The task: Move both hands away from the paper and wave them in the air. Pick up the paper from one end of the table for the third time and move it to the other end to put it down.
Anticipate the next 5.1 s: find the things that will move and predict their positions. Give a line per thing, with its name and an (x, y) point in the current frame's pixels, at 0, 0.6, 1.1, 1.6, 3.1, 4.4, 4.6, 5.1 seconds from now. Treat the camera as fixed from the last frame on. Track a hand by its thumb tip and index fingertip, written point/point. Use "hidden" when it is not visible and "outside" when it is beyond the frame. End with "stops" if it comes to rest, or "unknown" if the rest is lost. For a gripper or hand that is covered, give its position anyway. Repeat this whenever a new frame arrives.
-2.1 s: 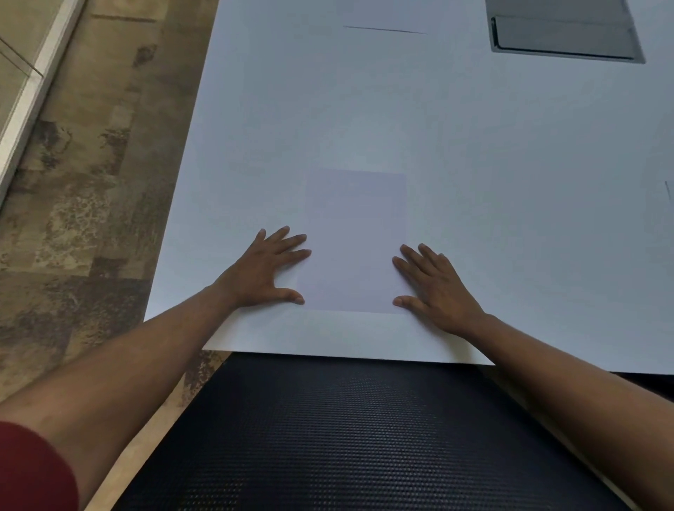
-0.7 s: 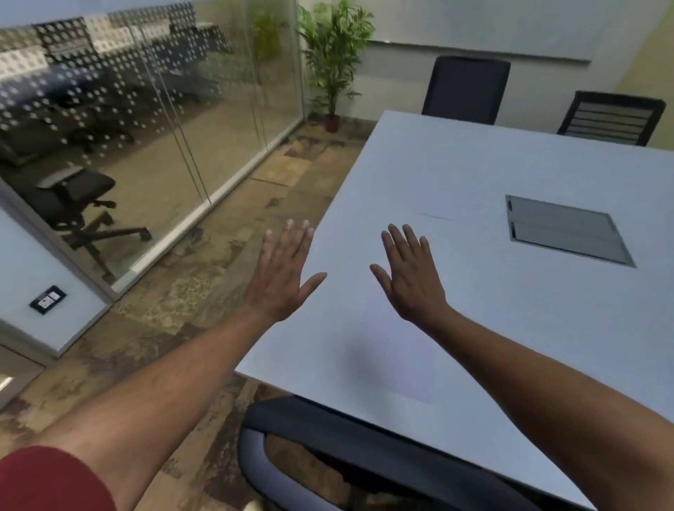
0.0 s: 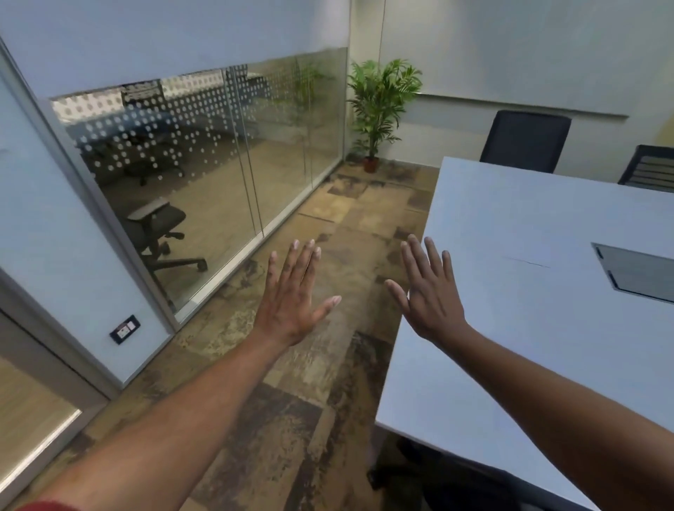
left hand: (334, 296)/(311, 248) (317, 233)/(304, 198) (337, 189)/(332, 163) (381, 167)/(386, 148) (513, 209)/(538, 205) (509, 232)/(528, 241) stops
right hand: (391, 278)/(407, 243) (350, 226)/(368, 205) (362, 187)/(379, 174) (400, 175)/(420, 170) (511, 215)/(535, 222) (555, 261)/(577, 270) (555, 260)/(577, 268) (555, 260)/(579, 273)

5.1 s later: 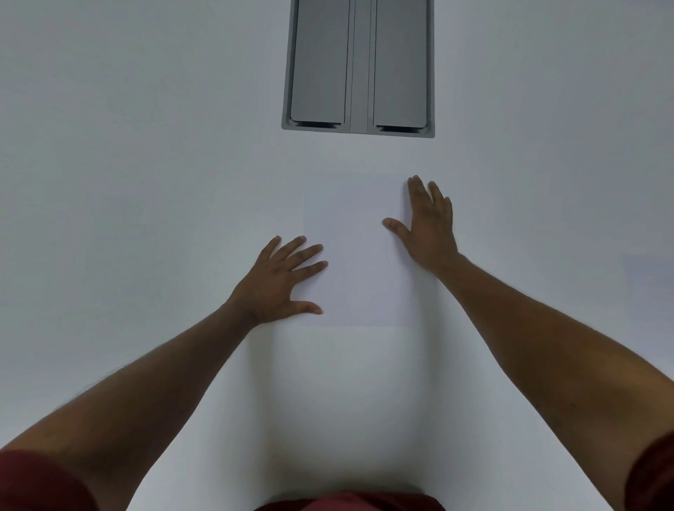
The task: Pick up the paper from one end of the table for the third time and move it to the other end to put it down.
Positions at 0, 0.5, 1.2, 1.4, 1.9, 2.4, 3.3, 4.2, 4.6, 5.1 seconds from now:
white paper sheet: (358, 249) (358, 247) (359, 251) (358, 258) (308, 306) (199, 403) outside outside outside outside
left hand: (322, 305)/(321, 257) (323, 304)/(321, 257) (323, 278)/(312, 239) (298, 225)/(281, 215) (236, 232)/(246, 240) (43, 372)/(65, 388) outside outside unknown
right hand: (387, 216)/(414, 182) (389, 218)/(407, 186) (390, 270)/(398, 257) (393, 282)/(400, 265) (364, 372)/(365, 348) (293, 434)/(305, 425) outside outside outside outside

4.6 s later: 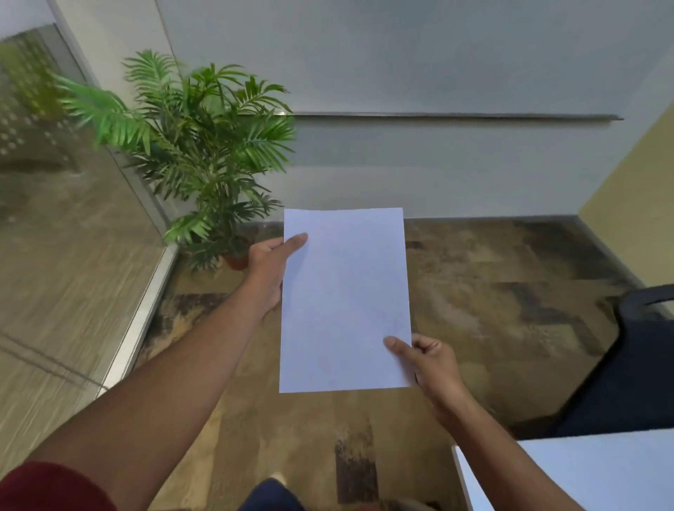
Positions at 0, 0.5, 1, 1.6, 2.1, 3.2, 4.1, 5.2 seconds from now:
white paper sheet: (344, 298) (377, 197) (461, 176) (580, 171) (664, 170) outside outside outside
left hand: (307, 241)/(307, 246) (366, 147)/(355, 163) (461, 141)/(444, 144) (591, 138)/(588, 143) outside outside outside outside
right hand: (390, 341)/(387, 345) (399, 234)/(398, 239) (473, 205)/(472, 210) (585, 194)/(581, 201) (659, 184)/(653, 189) outside outside outside

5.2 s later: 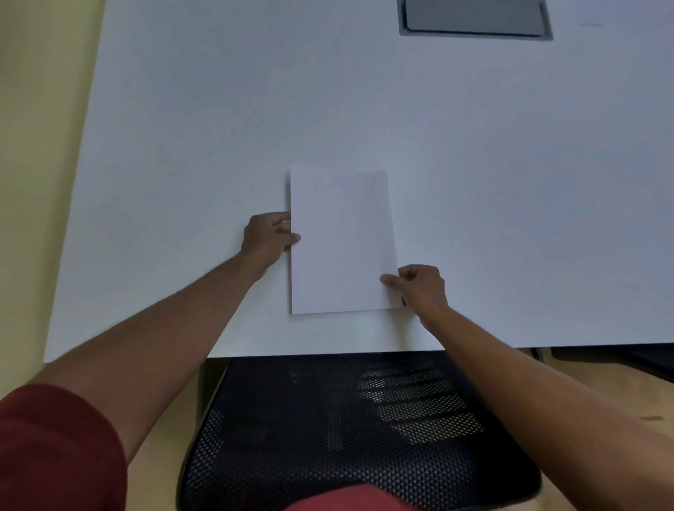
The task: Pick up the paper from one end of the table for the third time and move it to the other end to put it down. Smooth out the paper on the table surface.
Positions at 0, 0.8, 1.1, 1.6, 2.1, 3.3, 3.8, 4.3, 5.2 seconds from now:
white paper sheet: (342, 240) (343, 258) stops
left hand: (297, 242)/(290, 219) (298, 285)/(295, 263) (301, 298)/(298, 264) (294, 296)/(292, 259) (293, 302)/(289, 263) (294, 305)/(293, 273) (293, 303)/(292, 273) (292, 301)/(293, 272) (312, 274)/(274, 196)
right hand: (381, 277)/(394, 285) (394, 286)/(406, 269) (387, 302)/(391, 275) (386, 305)/(391, 277) (385, 303)/(389, 275) (390, 305)/(389, 279) (389, 304)/(389, 278) (386, 301)/(389, 269) (432, 232)/(441, 177)

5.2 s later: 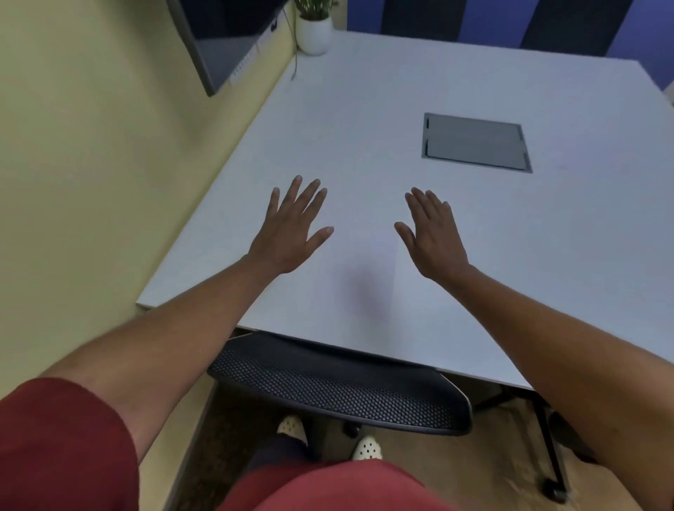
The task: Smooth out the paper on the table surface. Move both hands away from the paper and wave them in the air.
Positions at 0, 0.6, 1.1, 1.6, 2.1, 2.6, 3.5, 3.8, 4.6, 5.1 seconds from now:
left hand: (330, 228)/(319, 191) (394, 251)/(392, 198) outside outside outside outside outside outside outside outside
right hand: (401, 224)/(411, 200) (486, 262)/(517, 227) outside unknown

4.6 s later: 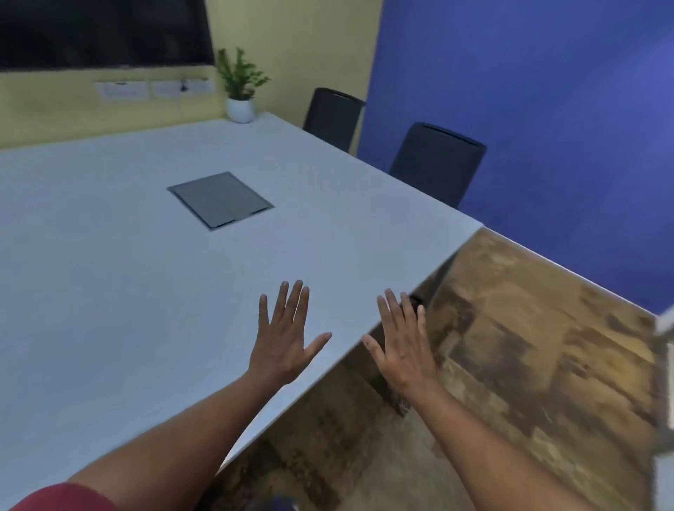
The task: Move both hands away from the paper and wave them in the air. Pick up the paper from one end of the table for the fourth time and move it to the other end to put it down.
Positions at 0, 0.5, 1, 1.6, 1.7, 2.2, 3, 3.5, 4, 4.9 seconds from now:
white paper sheet: (270, 251) (270, 251) (270, 251) (270, 251) (270, 251) (270, 251) (276, 245) (279, 245) (281, 259) (195, 459)
left hand: (325, 331)/(302, 288) (304, 263)/(279, 240) (287, 252)/(261, 235) (291, 251)/(269, 244) (292, 256)/(271, 249) (286, 266)/(268, 259) (286, 265)/(269, 259) (265, 249)/(248, 253) (250, 250)/(250, 255) outside
right hand: (366, 334)/(382, 297) (327, 260)/(329, 235) (303, 244)/(299, 228) (293, 233)/(286, 225) (290, 232)/(284, 226) (272, 230)/(270, 219) (279, 230)/(278, 224) (299, 243)/(296, 238) (307, 251)/(299, 247) (253, 402)/(238, 404)

